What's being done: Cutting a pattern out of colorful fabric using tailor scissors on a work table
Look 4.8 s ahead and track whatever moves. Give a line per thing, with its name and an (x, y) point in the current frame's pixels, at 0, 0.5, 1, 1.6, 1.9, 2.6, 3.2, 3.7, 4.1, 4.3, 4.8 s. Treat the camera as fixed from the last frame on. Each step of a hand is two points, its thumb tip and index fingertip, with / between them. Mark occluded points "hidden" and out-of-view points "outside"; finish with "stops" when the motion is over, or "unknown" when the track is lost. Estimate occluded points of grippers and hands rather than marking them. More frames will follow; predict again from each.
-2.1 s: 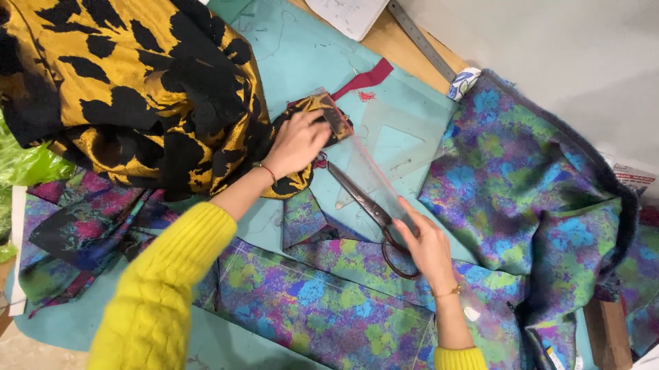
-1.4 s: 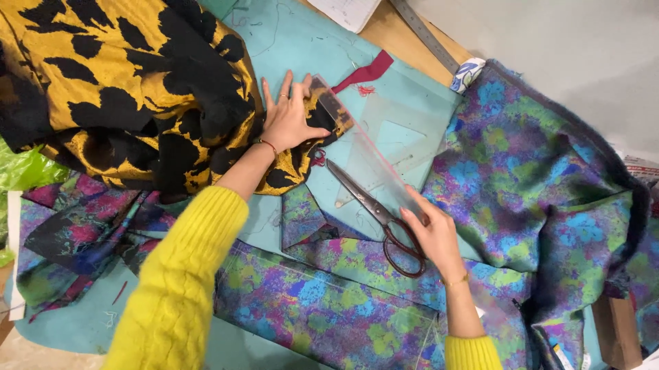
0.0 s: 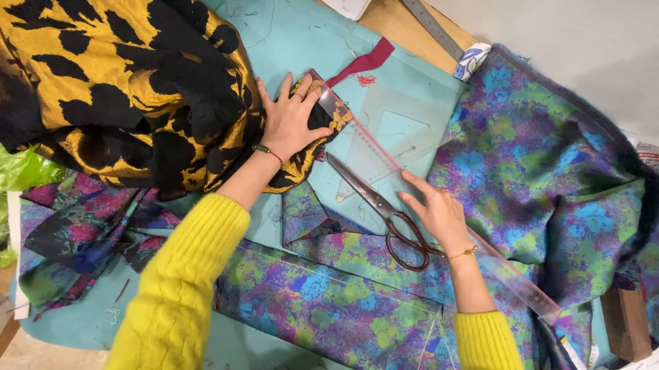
long clear ruler: (432, 195) (429, 196) (428, 195) (428, 196) (429, 193) (434, 172) (436, 189) (451, 262) outside outside outside
chalk-marked colorful fabric piece: (345, 310) (345, 310) (345, 310) (345, 310) (345, 310) (345, 310) (345, 310) (351, 326) (364, 344) (367, 329) (379, 332)
left hand: (331, 132)/(319, 92) (331, 132)/(318, 91) (331, 130)/(320, 91) (330, 129)/(321, 91) (330, 129)/(322, 90) (308, 189)/(309, 173) (204, 281)/(194, 265) (309, 348)/(318, 328) (321, 354)/(347, 348) (329, 359)/(355, 349) outside/(409, 364)
right hand: (403, 198)/(402, 175) (401, 199)/(401, 177) (401, 198)/(401, 176) (402, 200)/(401, 177) (404, 199)/(402, 176) (437, 187)/(446, 166) (445, 192)/(458, 196) (471, 323)/(466, 322) outside outside outside

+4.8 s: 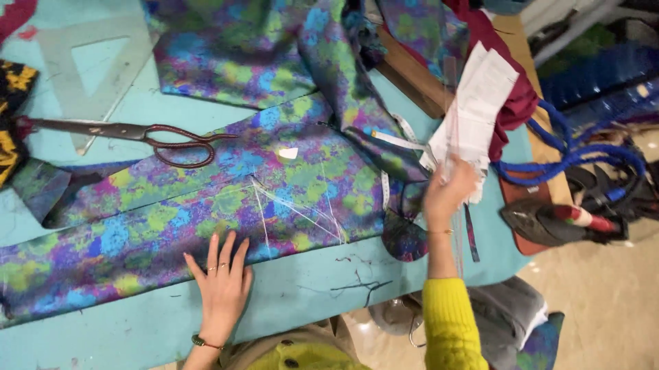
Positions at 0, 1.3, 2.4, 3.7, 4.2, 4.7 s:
long clear ruler: (453, 164) (409, 172) stops
chalk-marked colorful fabric piece: (196, 236) (214, 223) outside outside stops
large colorful floral fabric: (278, 67) (278, 67) (313, 78) (302, 79) (337, 122) (239, 128)
left hand: (246, 264)/(247, 243) (224, 266)/(229, 253) outside (137, 139)/(130, 118) (178, 181)/(173, 187) unknown
right hand: (436, 165)/(446, 158) (497, 166)/(512, 157) (350, 136)/(362, 107) (287, 167)/(285, 159) (493, 231)/(499, 214) (328, 298)/(326, 281)

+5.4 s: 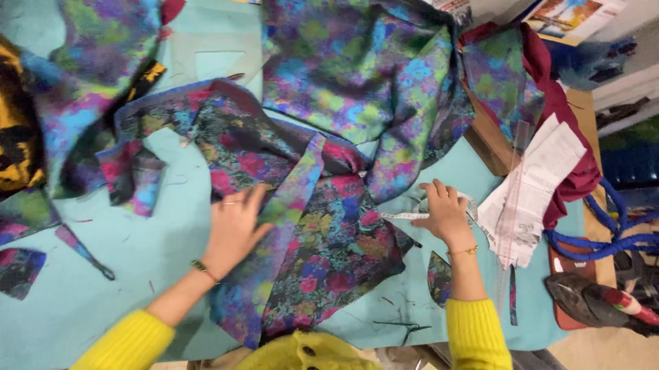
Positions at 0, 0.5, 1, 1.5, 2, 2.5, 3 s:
large colorful floral fabric: (335, 164) (321, 171) (344, 182) (351, 177) (299, 169) (220, 157) (138, 205)
white measuring tape: (427, 214) (459, 199) (441, 214) (519, 202) (444, 175) (377, 151) (512, 182)
left hand: (266, 225)/(266, 190) (100, 213)/(94, 215) (271, 201)/(271, 190) (258, 158)/(251, 161) unknown
right hand: (412, 222)/(419, 186) (539, 215)/(548, 203) (445, 205)/(443, 197) (585, 198)/(576, 192) unknown

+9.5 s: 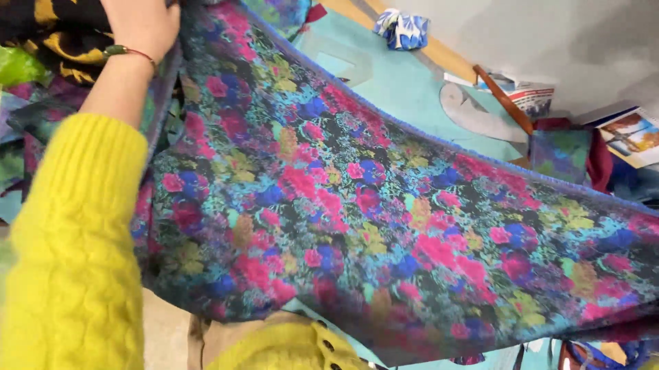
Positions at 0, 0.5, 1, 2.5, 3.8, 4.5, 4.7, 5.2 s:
tailor scissors: hidden (309, 54) (309, 54) (324, 76) (428, 73) stops
clear triangular set square: (335, 60) (335, 60) (335, 60) (329, 64) (409, 94) stops
yellow and black garment: (57, 36) (57, 36) hidden outside outside (105, 12) stops
chalk-marked colorful fabric piece: (283, 14) (283, 14) (283, 14) (283, 14) outside outside stops
large colorful floral fabric: hidden (342, 211) (345, 223) (345, 223) (307, 205) (315, 212) (322, 199) (344, 210)

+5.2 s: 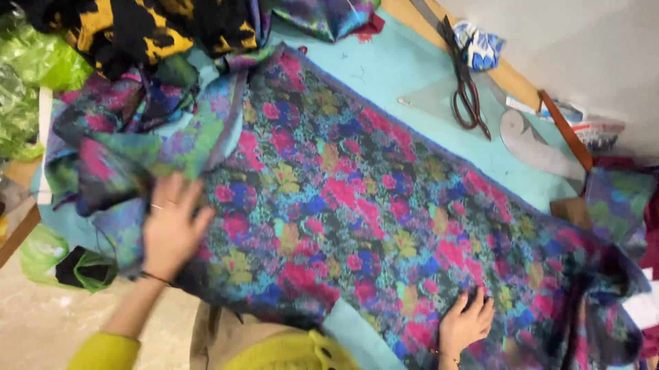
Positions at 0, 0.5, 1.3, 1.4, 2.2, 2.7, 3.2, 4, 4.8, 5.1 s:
chalk-marked colorful fabric piece: (321, 16) (321, 16) (321, 16) (321, 16) (321, 16) (321, 16) (321, 16) (321, 16) (345, 186) (338, 194)
large colorful floral fabric: (366, 211) (354, 222) (346, 225) (346, 229) (352, 220) (364, 224) (370, 208) (361, 211) (391, 223) (391, 223)
left hand: (213, 212)/(201, 186) (151, 206)/(117, 196) (232, 315)/(230, 282) (228, 310)/(231, 289) (219, 299)/(214, 290) (287, 166)/(287, 145) (281, 95)/(274, 72) (286, 49)/(282, 17) (326, 224)/(323, 212) (314, 207)/(304, 191)
right hand: (463, 296)/(480, 290) (465, 323)/(483, 322) (448, 319)/(463, 310) (449, 322)/(466, 313) outside (442, 266)/(460, 256) (505, 249)/(524, 249) (501, 269)/(515, 272) (427, 232)/(440, 217) (378, 208)/(383, 187)

